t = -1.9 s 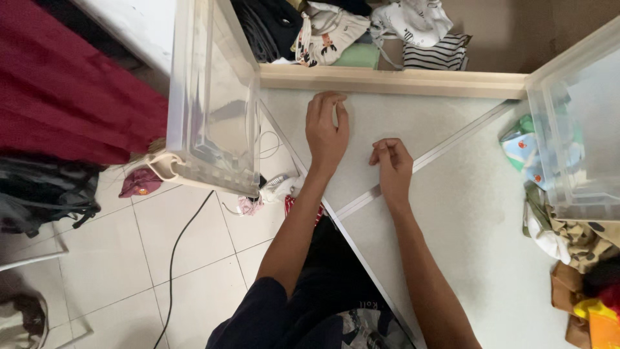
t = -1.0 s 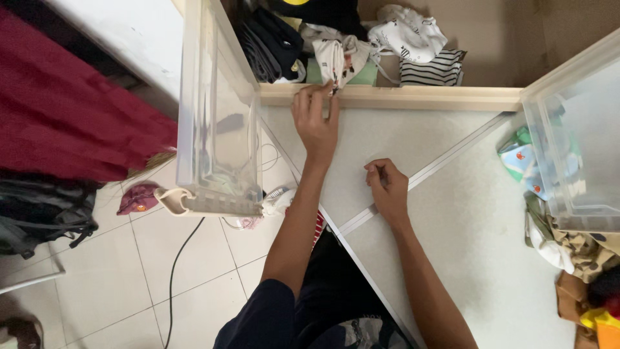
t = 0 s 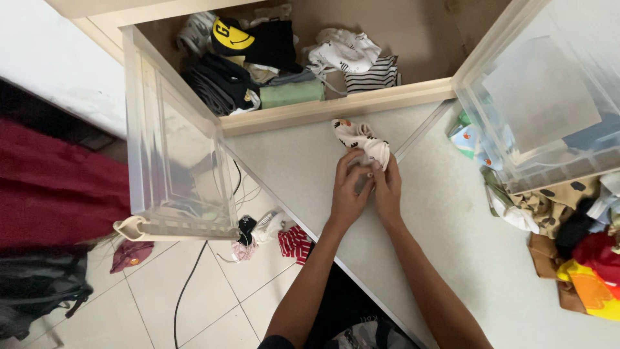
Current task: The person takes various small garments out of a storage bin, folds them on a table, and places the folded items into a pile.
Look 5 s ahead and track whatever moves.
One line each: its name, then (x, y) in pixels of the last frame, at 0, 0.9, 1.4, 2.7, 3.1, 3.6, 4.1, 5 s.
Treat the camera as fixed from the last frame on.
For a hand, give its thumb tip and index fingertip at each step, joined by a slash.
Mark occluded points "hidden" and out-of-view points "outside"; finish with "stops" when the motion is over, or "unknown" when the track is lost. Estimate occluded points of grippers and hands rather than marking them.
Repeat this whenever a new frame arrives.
cream garment with orange and black print: (363, 142) (371, 157) (400, 173) (386, 188) (387, 190) (395, 182) (385, 204) (424, 203)
left hand: (372, 178)/(371, 167) (379, 178)/(379, 166) (395, 196)/(389, 172) (381, 195)/(377, 171) (377, 185)/(378, 176) (385, 209)/(384, 177) (384, 205)/(389, 187) (411, 208)/(413, 177)
right hand: (376, 162)/(376, 147) (384, 186)/(387, 178) (445, 177)/(437, 174) (396, 202)/(399, 189) (404, 195)/(408, 191) (421, 189)/(422, 180) (398, 218)/(403, 182) (446, 206)/(456, 192)

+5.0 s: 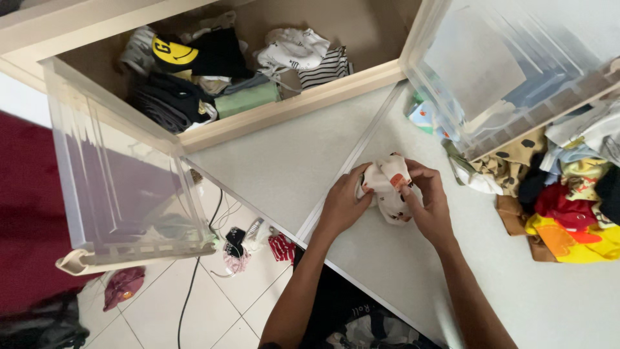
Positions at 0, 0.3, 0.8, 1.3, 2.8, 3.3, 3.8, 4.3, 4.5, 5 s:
cream garment with orange and black print: (387, 187) (411, 198) (473, 229) (488, 224) (463, 87) (431, 124) stops
translucent plastic cabinet door: (504, 68) (504, 68) (504, 68) (477, 84) (429, 76) (469, 84) (469, 73) stops
left hand: (372, 195)/(368, 164) (407, 203)/(407, 179) (492, 231)/(503, 204) (510, 182)/(545, 160) (432, 176)/(440, 150) (436, 179)/(453, 157) (367, 180)/(372, 169) (314, 176)/(319, 168) (304, 175)/(308, 166) (301, 162)/(304, 159)
right hand: (402, 187)/(409, 172) (430, 204)/(443, 169) (508, 232)/(542, 217) (523, 231)/(555, 227) (468, 114)/(477, 102) (461, 177)/(464, 175) (377, 177)/(374, 174) (330, 170)/(326, 173) (319, 166)/(316, 169) (317, 166)/(316, 167)

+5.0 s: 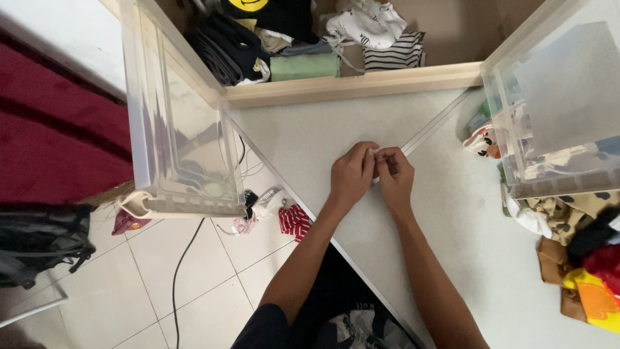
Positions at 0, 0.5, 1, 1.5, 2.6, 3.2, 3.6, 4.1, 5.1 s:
light green printed shirt: (304, 67) (304, 67) (306, 67) (368, 91) (392, 158) (400, 177) (411, 181) (408, 178) (421, 178)
left hand: (369, 149)/(373, 146) (343, 66)/(330, 61) (340, 58)/(334, 56) (367, 112)/(362, 110) (374, 157)/(379, 146) (398, 171)/(396, 160) (406, 180)/(402, 173) (396, 171)/(402, 163) (402, 181)/(399, 177)
right hand: (380, 156)/(378, 156) (380, 151)/(377, 152) (379, 150)/(376, 151) (382, 149)/(379, 146) (420, 158)/(417, 156) (412, 166)/(421, 151) (432, 167)/(440, 154) (392, 196)/(407, 171) (407, 188)/(415, 173)

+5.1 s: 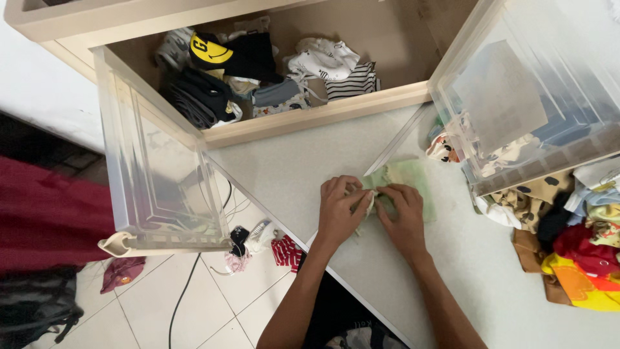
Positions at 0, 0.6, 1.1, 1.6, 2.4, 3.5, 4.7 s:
light green printed shirt: (392, 191) (373, 207) (366, 196) (364, 190) (362, 191) (358, 184) (399, 188)
left hand: (371, 196)/(368, 193) (338, 177)/(342, 186) (291, 161)/(300, 161) (353, 194)/(349, 174) (345, 172)/(345, 163) (379, 203)/(380, 191) (354, 176)/(353, 165)
right hand: (377, 202)/(382, 187) (388, 206)/(388, 187) (436, 179)/(437, 170) (378, 200)/(375, 178) (389, 204)/(403, 178) (402, 207)/(398, 195) (434, 188)/(445, 174)

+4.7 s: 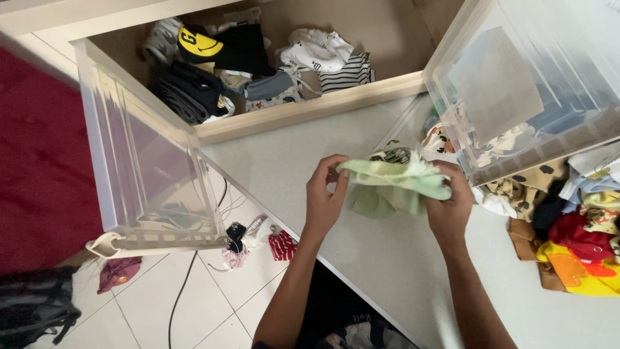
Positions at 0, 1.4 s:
light green printed shirt: (392, 181) (416, 204)
left hand: (347, 171)/(345, 160) (400, 203)/(409, 188)
right hand: (428, 180)/(439, 165) (420, 210)/(427, 186)

